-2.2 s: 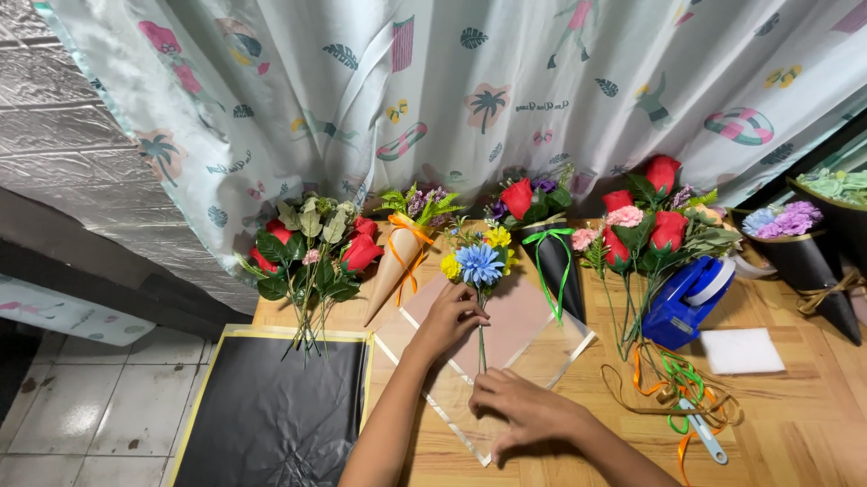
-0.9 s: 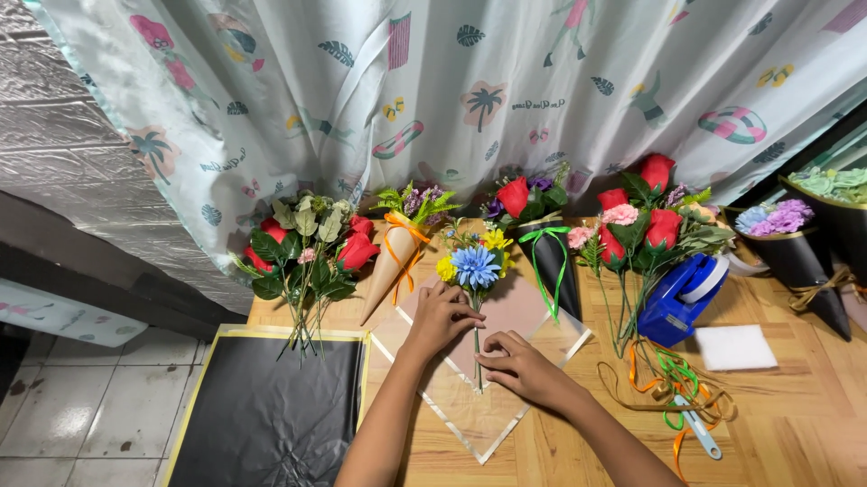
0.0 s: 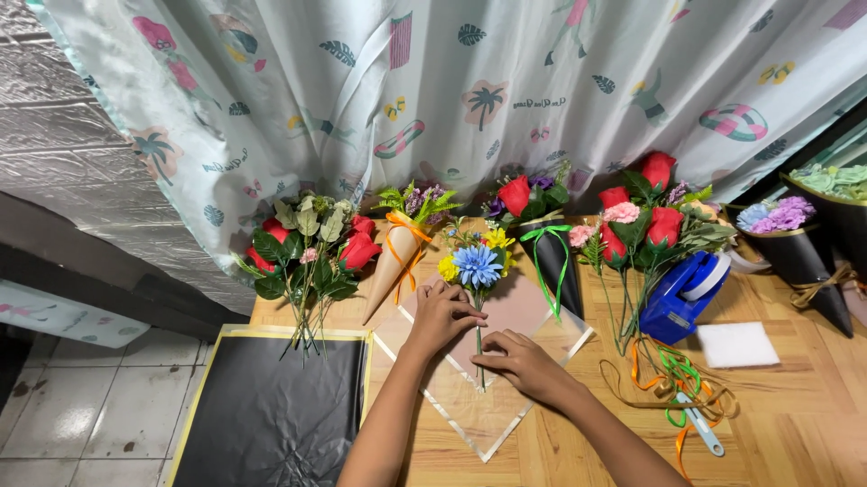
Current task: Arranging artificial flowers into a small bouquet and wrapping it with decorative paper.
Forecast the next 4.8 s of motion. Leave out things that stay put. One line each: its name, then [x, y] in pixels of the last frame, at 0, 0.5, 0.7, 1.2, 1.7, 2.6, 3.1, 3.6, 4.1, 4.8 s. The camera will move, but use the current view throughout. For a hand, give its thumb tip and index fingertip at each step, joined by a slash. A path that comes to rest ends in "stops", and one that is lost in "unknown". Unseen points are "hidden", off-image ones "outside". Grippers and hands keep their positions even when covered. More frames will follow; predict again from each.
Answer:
right hand: [495, 369]/[472, 360] [521, 337]/[514, 334] [607, 301]/[602, 296] [698, 317]/[708, 301] [684, 329]/[707, 319] [680, 331]/[664, 331] [673, 332]/[663, 339] [674, 338]/[666, 346] [547, 349]/[542, 354] [474, 346]/[484, 355]

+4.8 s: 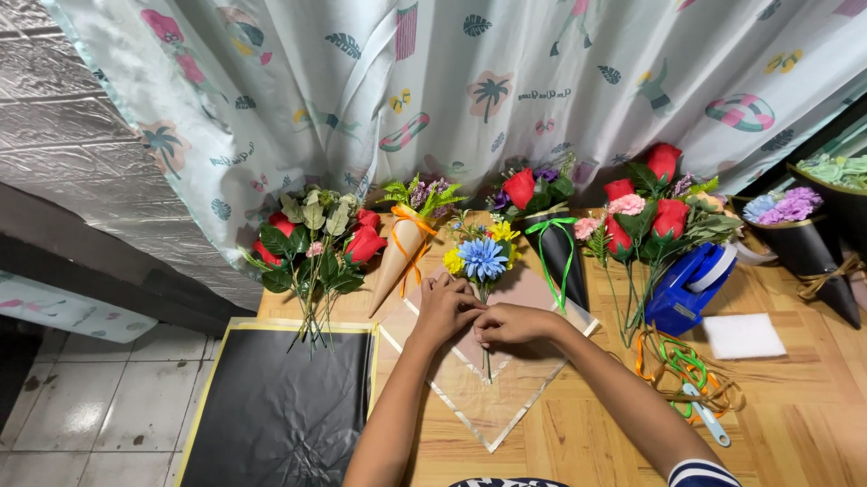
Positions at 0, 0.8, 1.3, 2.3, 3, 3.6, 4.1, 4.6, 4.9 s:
right hand: [481, 340]/[490, 349] [476, 341]/[488, 337] [479, 341]/[498, 335] [472, 339]/[495, 338] [491, 343]/[508, 345] [493, 343]/[508, 348] [495, 340]/[520, 346] [507, 335]/[497, 329] [490, 360]/[479, 340]

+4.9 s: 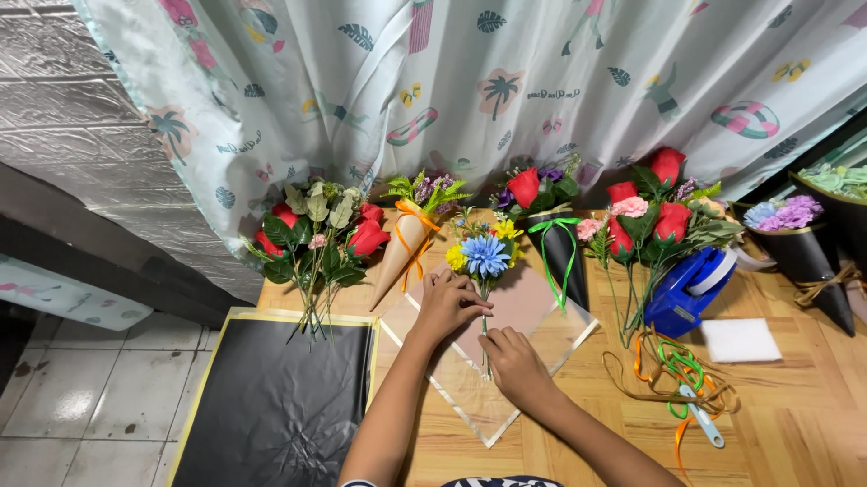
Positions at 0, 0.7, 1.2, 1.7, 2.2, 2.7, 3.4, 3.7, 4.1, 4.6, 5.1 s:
translucent pink wrapping paper: [489, 340] [489, 340] [489, 340] [489, 340] [492, 340] [496, 327] stops
left hand: [491, 315]/[489, 305] [490, 315]/[489, 307] [490, 313]/[489, 304] [492, 315]/[491, 304] [489, 317]/[490, 305] [490, 317]/[490, 306] [491, 329]/[489, 308] stops
right hand: [492, 357]/[481, 337] [492, 355]/[479, 327] [496, 341]/[487, 319] [493, 338]/[495, 334] [489, 458]/[483, 407] [483, 363]/[484, 328] [484, 349]/[493, 310] [499, 348]/[502, 346] [500, 379]/[511, 370] [535, 384]/[542, 356] [520, 354]/[524, 353]

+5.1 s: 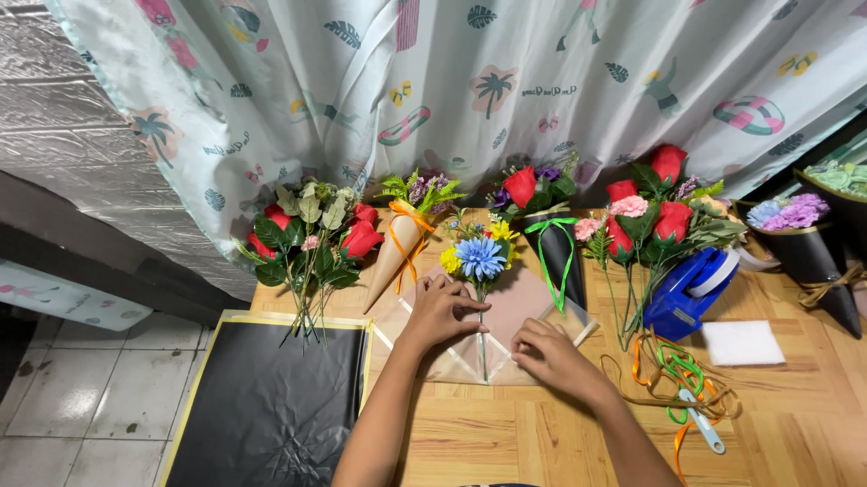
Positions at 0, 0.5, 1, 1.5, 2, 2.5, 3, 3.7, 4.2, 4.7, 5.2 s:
right hand: [515, 356]/[518, 355] [474, 388]/[474, 387] [470, 381]/[471, 379] [457, 398]/[448, 382] [452, 404]/[436, 385] [457, 410]/[430, 384] [532, 318]/[526, 311] [597, 290]/[597, 291] [546, 317]/[538, 313] [487, 362]/[480, 352] [497, 399]/[497, 385]

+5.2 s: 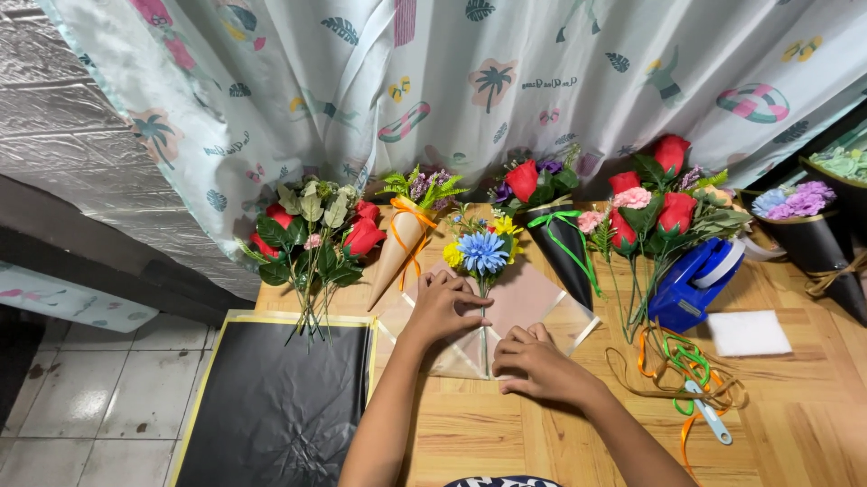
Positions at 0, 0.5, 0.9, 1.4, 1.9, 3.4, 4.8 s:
translucent pink wrapping paper: [493, 318] [493, 317] [492, 317] [490, 316] [490, 315] [476, 308] [468, 308]
left hand: [488, 327]/[489, 302] [487, 325]/[488, 302] [485, 327]/[488, 302] [487, 325]/[489, 302] [487, 326]/[488, 302] [472, 320]/[467, 312] [481, 256]/[471, 260]
right hand: [501, 393]/[500, 379] [500, 371]/[497, 362] [496, 366]/[500, 360] [498, 371]/[493, 360] [512, 378]/[503, 366] [486, 390]/[474, 366] [495, 410]/[473, 371]

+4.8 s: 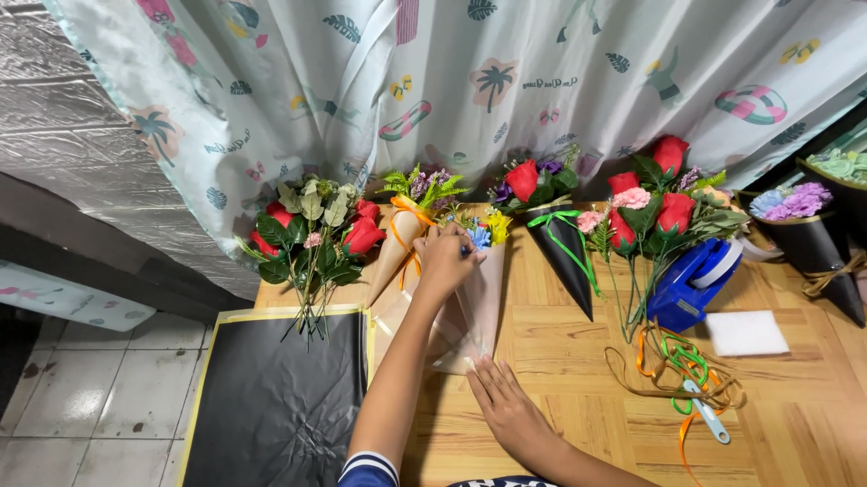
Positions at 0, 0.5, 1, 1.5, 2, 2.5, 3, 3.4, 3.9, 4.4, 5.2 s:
blue and yellow artificial flower bunch: [478, 237] [476, 239] [467, 243] [462, 247] [457, 246] [459, 248] [457, 249] [458, 248] [457, 247] [467, 243] [472, 240]
translucent pink wrapping paper: [467, 307] [477, 308] [484, 304] [498, 288] [508, 284] stops
left hand: [481, 256]/[471, 259] [472, 259]/[462, 255] [465, 280]/[465, 277] [454, 276]/[461, 286] [472, 296]/[467, 287] [476, 289]/[468, 283] [475, 284]/[468, 293] [478, 288]/[472, 277] [474, 288]/[472, 257] [473, 277]/[464, 258] [480, 269]/[466, 236]
right hand: [493, 410]/[471, 370] [508, 380]/[511, 357] [532, 368]/[527, 356] [555, 347]/[552, 337] [571, 320]/[568, 313] [569, 320]/[570, 305] [552, 335]/[560, 310] [556, 330]/[557, 317] [562, 335]/[560, 319] [560, 336]/[561, 326] [555, 340]/[561, 335]

